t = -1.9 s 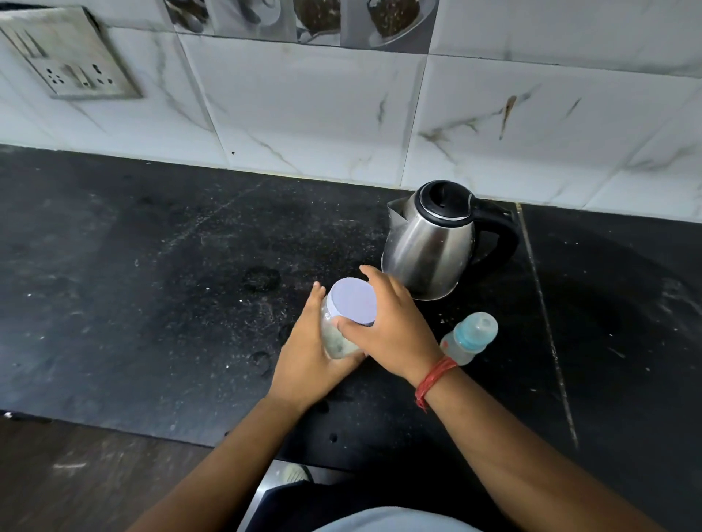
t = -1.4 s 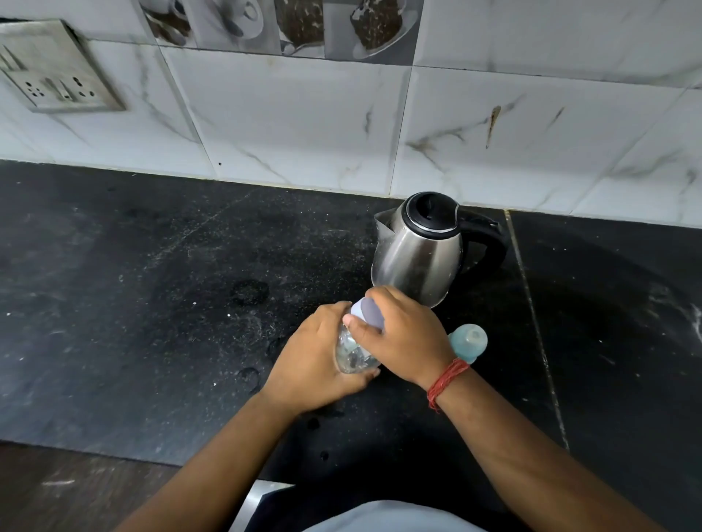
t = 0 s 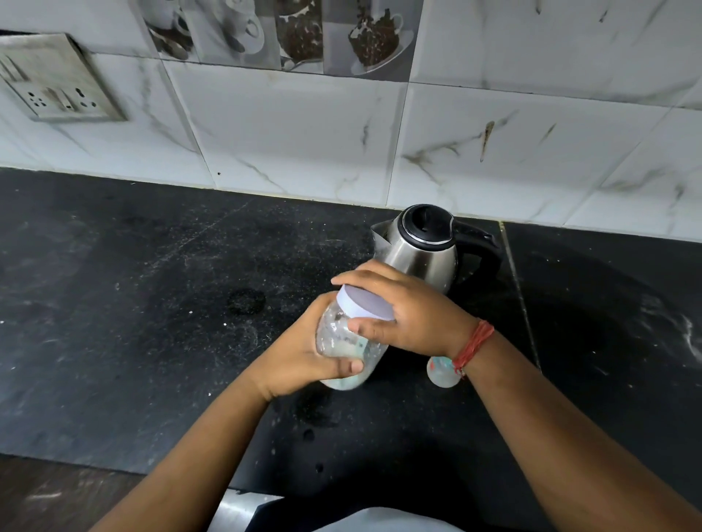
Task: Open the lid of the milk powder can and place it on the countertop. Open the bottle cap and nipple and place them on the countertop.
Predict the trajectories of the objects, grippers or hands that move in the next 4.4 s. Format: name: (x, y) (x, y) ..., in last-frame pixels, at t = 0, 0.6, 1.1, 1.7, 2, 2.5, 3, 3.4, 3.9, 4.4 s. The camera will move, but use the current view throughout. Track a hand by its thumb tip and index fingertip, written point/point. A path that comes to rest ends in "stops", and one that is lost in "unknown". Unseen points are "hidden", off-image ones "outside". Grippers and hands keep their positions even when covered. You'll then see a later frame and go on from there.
clear milk powder jar: (349, 347) (344, 327) (346, 329) (342, 326) (316, 318) (311, 342) stops
lavender jar lid: (365, 304) (363, 298) (368, 300) (375, 286) (378, 300) (357, 345) (366, 342) stops
clear baby bottle: (443, 372) (443, 372) (443, 372) (443, 372) (443, 372) (443, 372) (443, 372) (443, 372) (416, 360) (409, 360)
clear bottle cap: (466, 350) (466, 350) (466, 350) (466, 350) (466, 350) (466, 350) (466, 350) (463, 348) (462, 334) (464, 332)
bottle nipple with blue ring: (456, 360) (456, 360) (456, 360) (456, 360) (456, 360) (456, 360) (447, 355) (439, 351) (429, 346) (426, 343)
mint green measuring scoop: hidden hidden hidden hidden (322, 308) (313, 337) stops
left hand: (361, 363)/(353, 299) (362, 359)/(344, 288) (365, 363)/(351, 288) (362, 364)/(345, 286) (336, 352)/(309, 289) (322, 374)/(304, 318) (330, 342)/(291, 282) (409, 344)/(387, 279) (439, 375)/(426, 327) (431, 381)/(423, 353)
right hand: (347, 320)/(334, 278) (353, 311)/(358, 264) (350, 313)/(363, 266) (362, 304)/(364, 257) (363, 317)/(381, 278) (352, 372)/(371, 350) (391, 342)/(403, 319) (442, 358)/(459, 324) (429, 332)/(435, 325) (432, 326)/(434, 326)

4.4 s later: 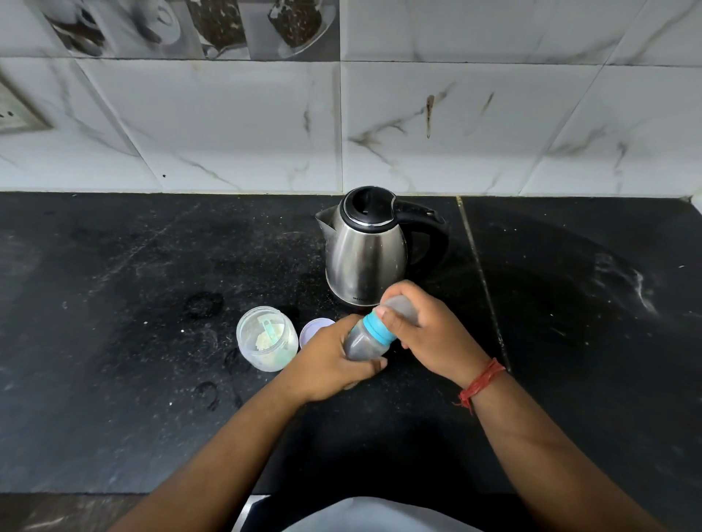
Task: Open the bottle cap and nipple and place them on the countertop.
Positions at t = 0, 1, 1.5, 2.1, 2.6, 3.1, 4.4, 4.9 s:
clear baby bottle: (362, 344) (354, 337) (368, 322) (365, 339) (360, 343) (355, 331) (341, 332) (343, 327)
clear bottle cap: (399, 310) (450, 330) stops
bottle nipple with blue ring: (380, 326) (367, 310) (387, 285) (381, 278) (382, 281) (368, 279) (355, 286) (359, 279)
left hand: (384, 363)/(377, 336) (380, 347)/(368, 317) (394, 330)/(372, 287) (391, 340)/(393, 336) (384, 345)/(394, 340) (383, 335)/(376, 309) (370, 337)/(364, 304) (369, 336)/(362, 302)
right hand: (377, 308)/(382, 308) (382, 307)/(384, 298) (355, 290)/(346, 282) (354, 291)/(340, 281) (354, 293)/(343, 290) (374, 294)/(370, 254) (366, 300)/(362, 259) (362, 298)/(361, 256)

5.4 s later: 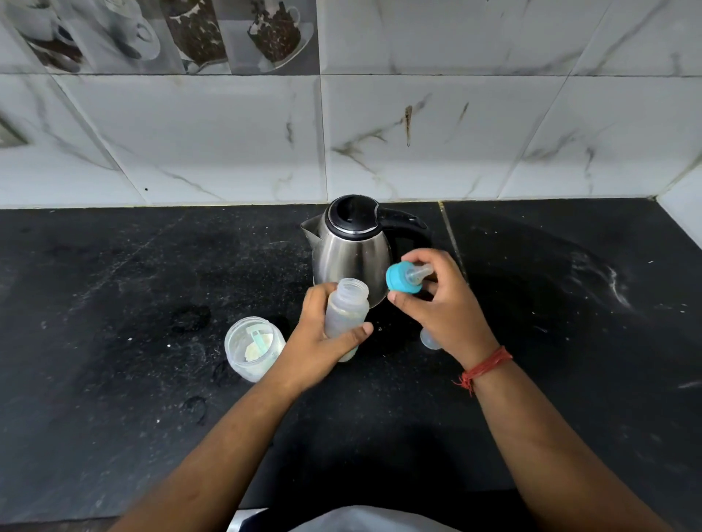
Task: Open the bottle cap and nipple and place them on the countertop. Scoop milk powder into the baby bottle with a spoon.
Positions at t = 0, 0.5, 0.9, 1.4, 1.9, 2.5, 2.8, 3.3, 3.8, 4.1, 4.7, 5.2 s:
clear milk powder jar: (254, 349) (254, 349) (254, 349) (254, 349) (257, 348) (266, 344) (276, 332) (276, 323) (294, 326) (291, 328) (288, 325) (288, 323)
clear baby bottle: (346, 318) (366, 329) (362, 330) (347, 336) stops
bottle nipple with blue ring: (407, 276) (399, 340) stops
mint green measuring scoop: (259, 341) (259, 341) (259, 341) (259, 341) (256, 345) (261, 335) (264, 329) (270, 319) (297, 328) (297, 339) (286, 333) (289, 329)
left hand: (376, 326)/(353, 294) (376, 345)/(369, 320) (371, 348)/(363, 323) (330, 328)/(307, 293) (271, 366)/(235, 316) (281, 364)/(265, 313) (292, 355)/(283, 311) (297, 344)/(262, 298) (309, 349)/(283, 298) (307, 352)/(281, 303) (302, 347)/(276, 300) (303, 345)/(279, 298)
right hand: (389, 297)/(401, 264) (399, 355)/(397, 322) (392, 355)/(391, 320) (357, 313)/(357, 287) (282, 338)/(264, 328) (280, 351)/(268, 341) (296, 352)/(291, 339) (311, 344)/(297, 333) (319, 330)/(310, 323) (315, 339)/(307, 330) (311, 341)/(302, 326) (309, 351)/(303, 336)

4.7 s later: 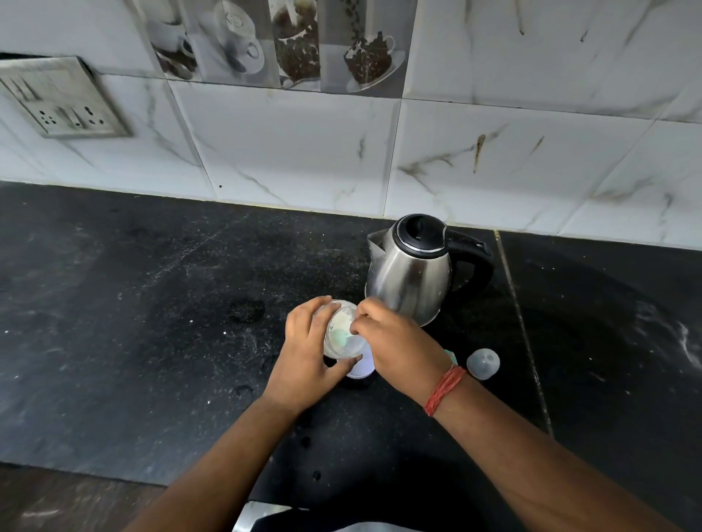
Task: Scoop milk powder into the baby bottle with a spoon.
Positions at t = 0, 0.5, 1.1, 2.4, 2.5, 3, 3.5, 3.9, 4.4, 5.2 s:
clear milk powder jar: (342, 331) (343, 329) (343, 329) (302, 331) stops
clear baby bottle: (404, 350) (404, 350) (404, 350) (404, 350) (404, 350) (404, 350) (410, 349) (406, 343) (370, 322) (362, 315)
mint green measuring scoop: (341, 338) (344, 335) (348, 332) (346, 319) (350, 318) (434, 316) (477, 329) (451, 322) (401, 304) (382, 302)
left hand: (356, 355)/(337, 305) (358, 353)/(341, 303) (357, 352)/(335, 302) (324, 349)/(279, 304) (325, 341)/(276, 299) (409, 346)/(381, 300) (422, 366)/(407, 330) (417, 357)/(411, 327) (384, 333)/(374, 296) (379, 326)/(368, 290)
right hand: (366, 350)/(359, 334) (363, 359)/(360, 344) (366, 330)/(361, 325) (373, 327)/(371, 320) (378, 327)/(376, 321) (462, 331)/(460, 323) (506, 346)/(504, 338) (480, 337)/(478, 329) (432, 312)/(429, 307) (422, 314)/(408, 311)

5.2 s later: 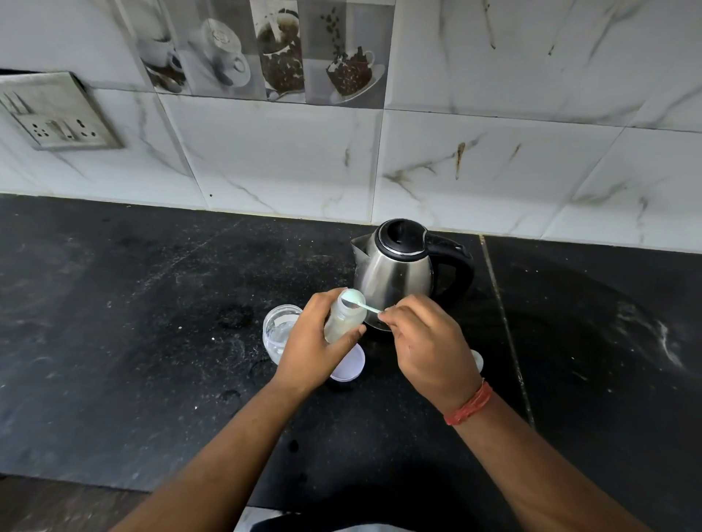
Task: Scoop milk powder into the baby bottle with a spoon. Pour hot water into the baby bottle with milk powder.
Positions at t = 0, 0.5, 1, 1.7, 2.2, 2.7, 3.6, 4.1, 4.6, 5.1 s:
clear baby bottle: (344, 317) (367, 326) (393, 351) (391, 350) (391, 350) (391, 350) (391, 350) (391, 350) (393, 349) (390, 342)
mint green measuring scoop: (362, 304) (401, 303) (443, 325) (379, 302) (291, 325) (285, 343) (285, 328) stops
left hand: (362, 327)/(350, 293) (380, 339)/(371, 307) (398, 366)/(396, 333) (342, 335)/(329, 300) (289, 351)/(260, 302) (291, 354)/(271, 306) (362, 338)/(348, 294) (396, 356)/(388, 317) (401, 364)/(389, 326) (398, 356)/(392, 326)
right hand: (401, 315)/(387, 312) (436, 317)/(433, 313) (472, 343)/(472, 335) (408, 313)/(407, 307) (306, 319)/(298, 318) (290, 327)/(283, 320) (401, 301)/(399, 289) (456, 295)/(463, 283) (443, 273)/(445, 261) (441, 281)/(440, 260)

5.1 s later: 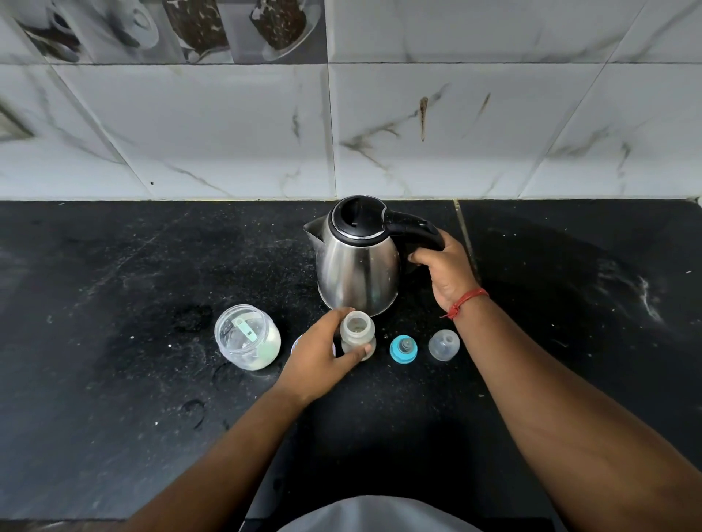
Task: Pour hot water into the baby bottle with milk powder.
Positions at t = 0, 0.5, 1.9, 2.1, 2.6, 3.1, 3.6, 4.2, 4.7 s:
clear baby bottle: (358, 333) (309, 304) (260, 270) (260, 277) (264, 286) (264, 283) (266, 278) (265, 272) (273, 260)
steel electric kettle: (359, 256) (370, 231) (380, 298) (378, 301) (374, 293) (372, 289) (375, 281) (379, 263) (366, 257)
left hand: (367, 347)/(359, 316) (325, 314)/(307, 283) (280, 282)/(258, 233) (280, 291)/(261, 244) (283, 300)/(267, 253) (281, 296)/(266, 251) (285, 292)/(271, 248) (284, 278)/(270, 238) (286, 260)/(275, 228)
right hand: (409, 261)/(407, 237) (428, 247)/(434, 217) (456, 262)/(462, 243) (451, 255)/(453, 231) (445, 224)/(445, 213) (438, 208)/(437, 203) (437, 196)/(432, 186) (452, 226)/(455, 206) (422, 250)/(420, 219)

